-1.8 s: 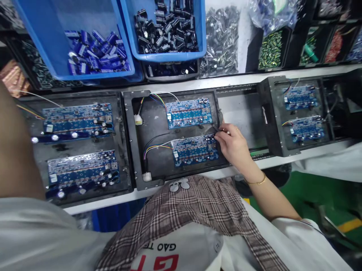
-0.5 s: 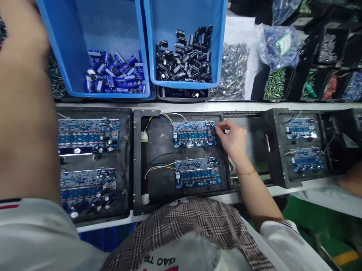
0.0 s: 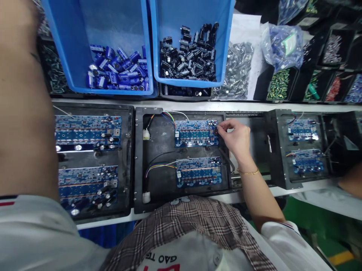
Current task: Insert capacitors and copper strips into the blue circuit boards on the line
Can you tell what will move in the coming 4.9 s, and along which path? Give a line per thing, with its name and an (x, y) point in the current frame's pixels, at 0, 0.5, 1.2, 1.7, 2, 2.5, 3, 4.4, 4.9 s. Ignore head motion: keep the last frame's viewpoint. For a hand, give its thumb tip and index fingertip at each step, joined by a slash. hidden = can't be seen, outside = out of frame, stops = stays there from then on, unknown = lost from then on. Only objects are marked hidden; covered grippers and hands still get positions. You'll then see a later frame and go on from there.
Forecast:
handful of black capacitors: hidden hidden hidden hidden hidden (188, 163) (202, 180) (205, 168) (207, 172)
right hand: (220, 127)/(219, 128) (218, 128)/(216, 127) (249, 167)/(249, 166) (226, 168)/(225, 168) (226, 168)/(225, 169) (226, 167)/(225, 168) (225, 169)/(221, 165) (215, 147)/(212, 141) (218, 143)/(214, 141)

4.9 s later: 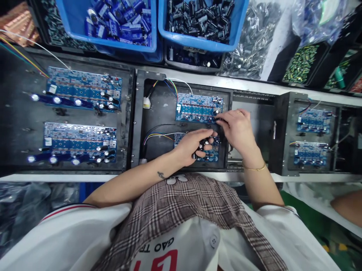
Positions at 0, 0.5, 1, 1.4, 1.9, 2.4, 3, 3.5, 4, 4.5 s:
handful of black capacitors: (203, 145) (202, 142) (202, 143) (200, 145) (201, 145) (201, 147) (198, 158) (194, 160) (196, 181) (192, 179)
left hand: (214, 132)/(217, 135) (209, 132)/(214, 132) (210, 127)/(211, 135) (209, 130)/(217, 131) (210, 133)/(214, 133) (211, 129)/(211, 139) (210, 150)/(217, 146) (204, 148)/(212, 147) (208, 174)/(211, 176) (208, 167)/(213, 174)
right hand: (219, 120)/(215, 119) (216, 122)/(212, 119) (222, 131)/(216, 124) (225, 114)/(221, 114) (222, 114)/(220, 114) (222, 125)/(221, 114) (226, 124)/(224, 120) (222, 127)/(218, 125) (217, 154)/(214, 152) (215, 154)/(212, 151)

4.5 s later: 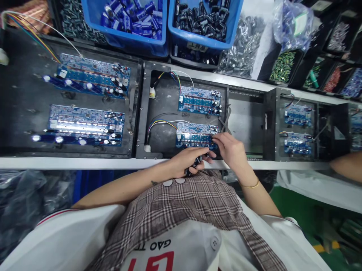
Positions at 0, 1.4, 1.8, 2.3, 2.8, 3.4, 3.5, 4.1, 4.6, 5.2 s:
handful of blue capacitors: hidden hidden hidden hidden hidden hidden hidden hidden (184, 125) (188, 139)
left hand: (210, 149)/(215, 156) (208, 154)/(212, 158) (208, 148)/(207, 160) (211, 157)/(215, 162) (209, 151)/(211, 162) outside outside outside/(169, 35) (197, 109)/(201, 112) (198, 119)/(197, 125)
right hand: (216, 140)/(212, 138) (217, 149)/(213, 146) (217, 155)/(212, 146) (221, 142)/(220, 140) (220, 146)/(218, 141) (235, 146)/(235, 137) (233, 149)/(231, 141) (225, 151)/(224, 147) (220, 152)/(217, 150) (204, 121)/(202, 115)

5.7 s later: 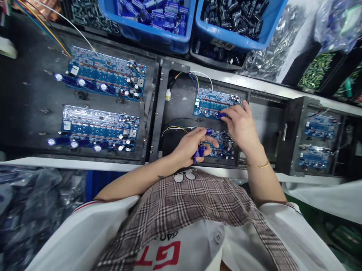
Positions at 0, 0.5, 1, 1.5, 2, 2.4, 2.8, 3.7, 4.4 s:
handful of blue capacitors: (200, 149) (198, 149) (194, 146) (192, 144) (192, 144) (190, 146) (190, 146) (188, 145) (199, 189)
left hand: (209, 129)/(211, 134) (205, 126)/(211, 136) (198, 133)/(207, 133) (197, 126)/(207, 137) (201, 128)/(204, 135) (195, 131)/(204, 131) (193, 128)/(204, 137) (192, 128)/(194, 140) (213, 184)/(217, 186)
right hand: (224, 117)/(218, 114) (214, 128)/(207, 120) (214, 115)/(208, 111) (213, 115)/(206, 112) (210, 119)/(202, 114) (201, 113)/(198, 111) (199, 113)/(197, 111) (198, 114)/(194, 112) (220, 159)/(214, 154)

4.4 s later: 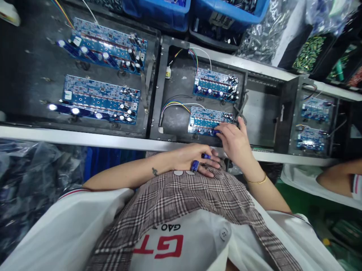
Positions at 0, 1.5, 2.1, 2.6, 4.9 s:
black tray with two blue circuit boards: (201, 102) (201, 102) (201, 102) (201, 102) (188, 106)
black tray with two blue circuit boards: (312, 123) (312, 123) (312, 123) (312, 123) (259, 109)
left hand: (213, 156)/(217, 158) (199, 160)/(205, 158) (195, 143)/(204, 138) (197, 153)/(204, 154) unknown
right hand: (220, 135)/(214, 131) (207, 134)/(201, 131) (199, 146)/(196, 135) (194, 132)/(193, 128) (219, 136)/(228, 138)

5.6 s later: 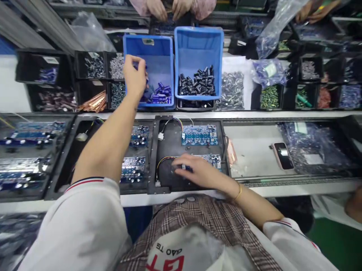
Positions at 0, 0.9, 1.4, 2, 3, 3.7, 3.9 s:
handful of blue capacitors: hidden (192, 196) (183, 169) (186, 171) (176, 169) (179, 175) (180, 173)
right hand: (176, 172)/(170, 166) (204, 141)/(202, 140) (202, 141)/(203, 140) (196, 142)/(192, 141) (184, 153)/(179, 145) (184, 142)/(182, 142) (184, 142)/(182, 142)

